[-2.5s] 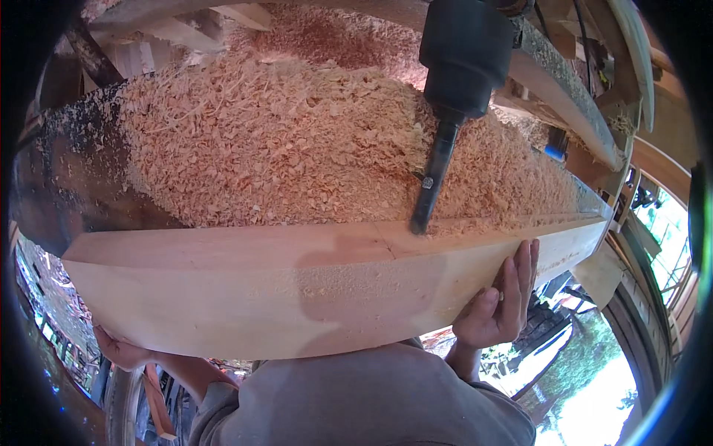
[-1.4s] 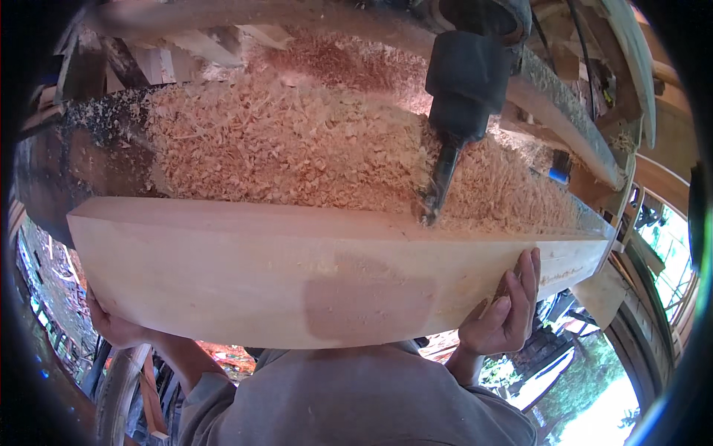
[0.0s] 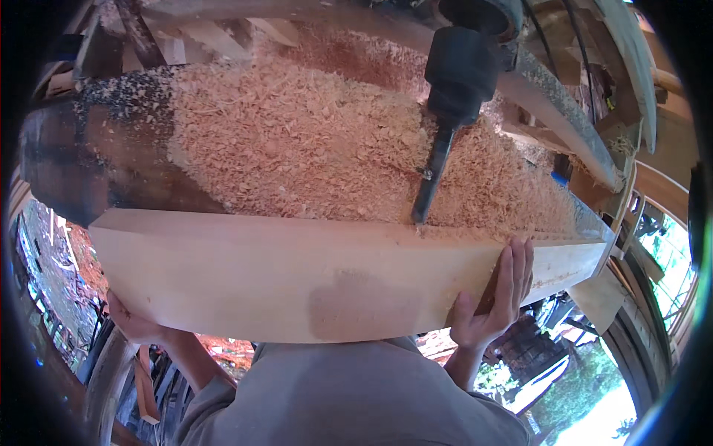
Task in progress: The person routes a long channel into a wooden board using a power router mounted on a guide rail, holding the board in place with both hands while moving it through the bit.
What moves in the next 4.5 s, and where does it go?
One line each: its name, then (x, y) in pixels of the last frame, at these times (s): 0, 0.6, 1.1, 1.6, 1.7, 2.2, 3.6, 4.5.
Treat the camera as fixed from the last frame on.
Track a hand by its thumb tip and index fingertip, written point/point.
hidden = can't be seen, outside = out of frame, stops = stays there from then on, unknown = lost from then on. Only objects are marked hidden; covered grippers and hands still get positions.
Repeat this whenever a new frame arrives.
long pale wooden board: (345, 281) (356, 274) (352, 266) (352, 250) (352, 245) (343, 233) (348, 278) (357, 274)
left hand: (119, 286)/(124, 280) (113, 289)/(111, 274) (109, 280)/(112, 266) (104, 265)/(106, 252) (102, 260)/(103, 248) (100, 242)/(98, 221) (119, 301)/(113, 286) (120, 295)/(111, 278)
right hand: (464, 289)/(508, 246) (479, 287)/(511, 245) (497, 290)/(508, 256) (515, 283)/(515, 257) (517, 280)/(515, 255) (495, 259)/(532, 218) (489, 279)/(523, 238) (505, 291)/(517, 255)

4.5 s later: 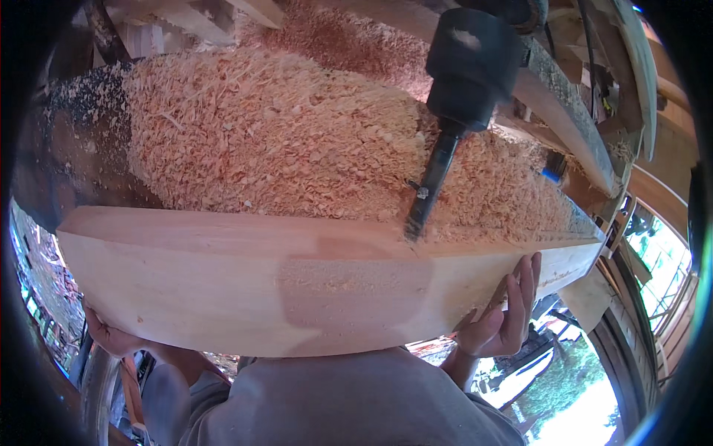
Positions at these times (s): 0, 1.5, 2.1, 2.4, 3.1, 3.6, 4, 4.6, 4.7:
long pale wooden board: (336, 290) (351, 258) (353, 251) (383, 238) (421, 278) (427, 258) (384, 283) (345, 239) (336, 241)
left hand: (98, 305)/(89, 288) (89, 281)/(87, 261) (88, 222)/(90, 215) (83, 190)/(87, 171) (78, 230)/(80, 203) (72, 203)/(76, 182) (74, 218)/(74, 200) (60, 166)/(65, 160) (63, 170)/(68, 162)
right hand: (498, 310)/(513, 269) (534, 292)/(524, 269) (513, 246)/(546, 220) (522, 237)/(555, 213) (457, 307)/(523, 250) (446, 313)/(511, 254) (451, 308)/(518, 255) (453, 294)/(532, 236) (451, 295)/(531, 239)

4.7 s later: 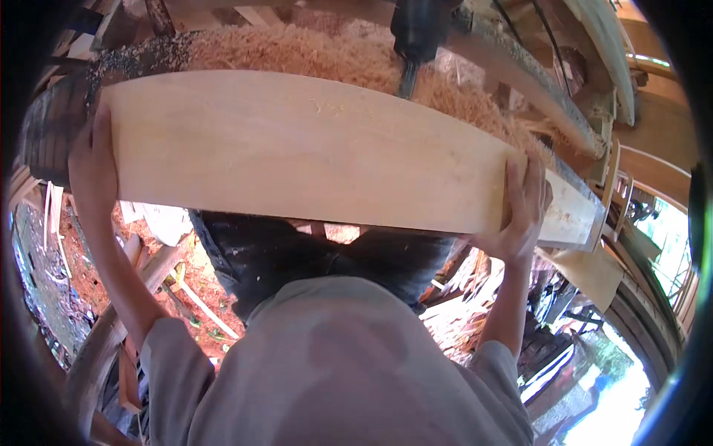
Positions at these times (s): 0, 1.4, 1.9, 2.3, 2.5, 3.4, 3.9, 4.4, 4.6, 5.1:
long pale wooden board: (345, 154) (316, 175) (325, 189) (328, 151) (325, 211) (317, 176) (314, 181) (307, 174) (308, 227) (321, 235)
left hand: (107, 116)/(105, 122) (88, 139)/(89, 143) (92, 150)/(90, 148) (85, 109)/(86, 114) (81, 167)/(85, 168) (72, 154)/(75, 156) (68, 162)/(71, 169) (62, 167)/(65, 166) (59, 211)/(63, 209) (51, 185)/(55, 190)
right hand: (454, 232)/(511, 161) (433, 247)/(491, 170) (433, 247)/(491, 176) (428, 225)/(487, 145) (421, 256)/(477, 176) (408, 234)/(465, 156) (400, 236)/(463, 152) (385, 234)/(444, 143) (386, 256)/(446, 173) (376, 264)/(427, 189)

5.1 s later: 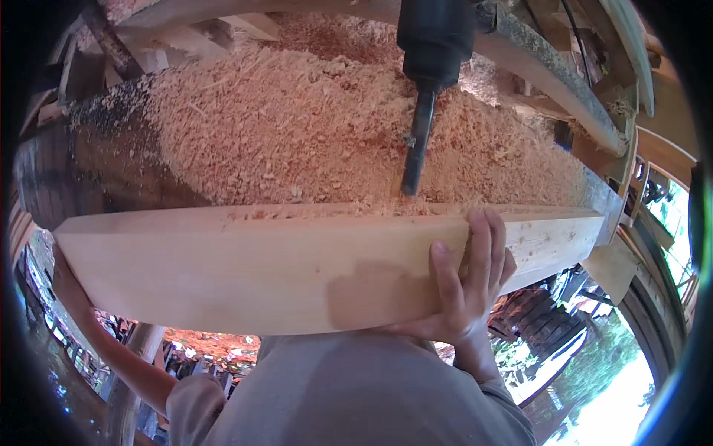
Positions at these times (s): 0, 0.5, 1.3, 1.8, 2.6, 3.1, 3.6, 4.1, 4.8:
long pale wooden board: (329, 270) (335, 274) (335, 241) (340, 264) (344, 239) (349, 254) (354, 215) (351, 212) (357, 253)
left hand: (55, 241)/(61, 239) (64, 256)/(66, 248) (51, 197)/(56, 201) (56, 216)/(66, 220) (59, 176)/(57, 171) (62, 192)/(66, 193) (65, 160)/(59, 154) (71, 152)/(76, 164) (75, 211)/(86, 211)
right hand: (385, 309)/(438, 234) (408, 293)/(457, 209) (419, 289)/(484, 208) (436, 285)/(463, 240) (458, 274)/(478, 235) (471, 274)/(489, 244) (478, 262)/(499, 228) (480, 261)/(505, 227) (487, 278)/(507, 252)

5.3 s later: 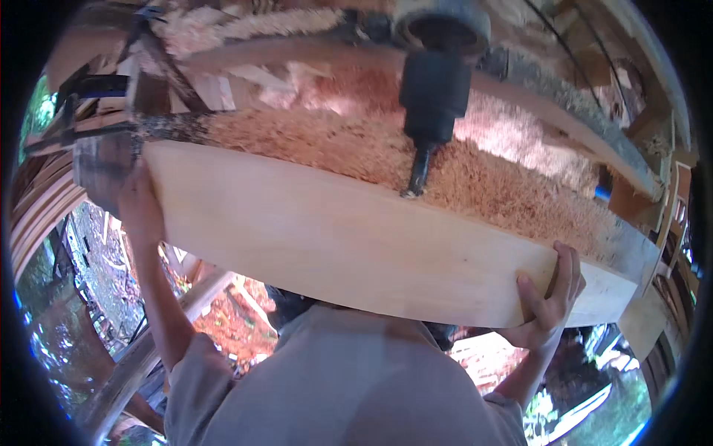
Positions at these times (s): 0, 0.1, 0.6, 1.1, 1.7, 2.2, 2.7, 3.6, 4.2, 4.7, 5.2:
long pale wooden board: (368, 250) (363, 244) (402, 236) (406, 254) (385, 241) (412, 263) (392, 266) (372, 279) (377, 267) (368, 266) (369, 260)
left hand: (141, 162)/(153, 162) (158, 168)/(164, 166) (164, 204)/(164, 192) (158, 211)/(159, 195) (126, 174)/(139, 176) (152, 210)/(160, 205) (120, 181)/(128, 183) (97, 220)/(108, 217) (138, 202)/(146, 203) (99, 210)/(107, 207) (121, 190)/(130, 194)
right hand: (494, 310)/(521, 276) (496, 311)/(525, 277) (626, 269)/(631, 272) unknown

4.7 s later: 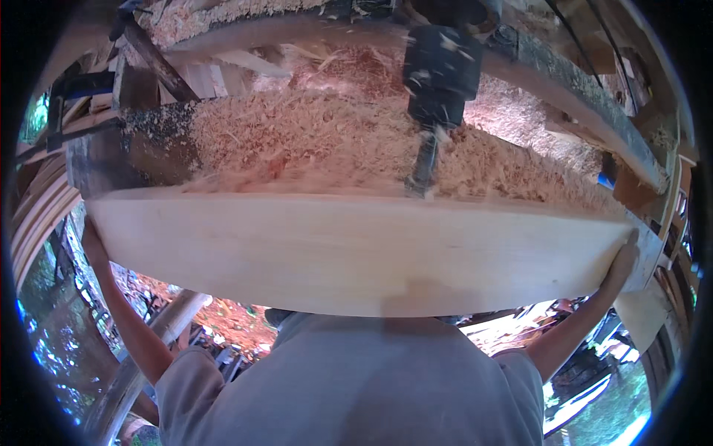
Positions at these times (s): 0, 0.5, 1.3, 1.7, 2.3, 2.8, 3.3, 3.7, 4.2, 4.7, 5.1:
long pale wooden board: (362, 256) (363, 248) (352, 247) (376, 250) (360, 262) (363, 246) (363, 255) (362, 278) (362, 253) (355, 243) (368, 252)
left hand: (90, 216)/(99, 211) (108, 194)/(118, 196) (92, 198)/(104, 200) (92, 204)/(107, 203) (111, 191)/(134, 193) (86, 200)/(100, 200) (121, 186)/(143, 197) (132, 216)/(155, 219) (121, 184)/(140, 195) (85, 194)/(97, 199) (97, 210)/(112, 212)
right hand: (635, 229)/(628, 237) (639, 260)/(643, 256) (637, 240)/(630, 245) (636, 239)/(632, 243) (648, 252)/(639, 259) (630, 227)/(633, 237) (643, 264)/(645, 260) (644, 261)/(642, 262) (649, 258)/(643, 258) (633, 228)/(622, 233) (646, 227)/(640, 233)

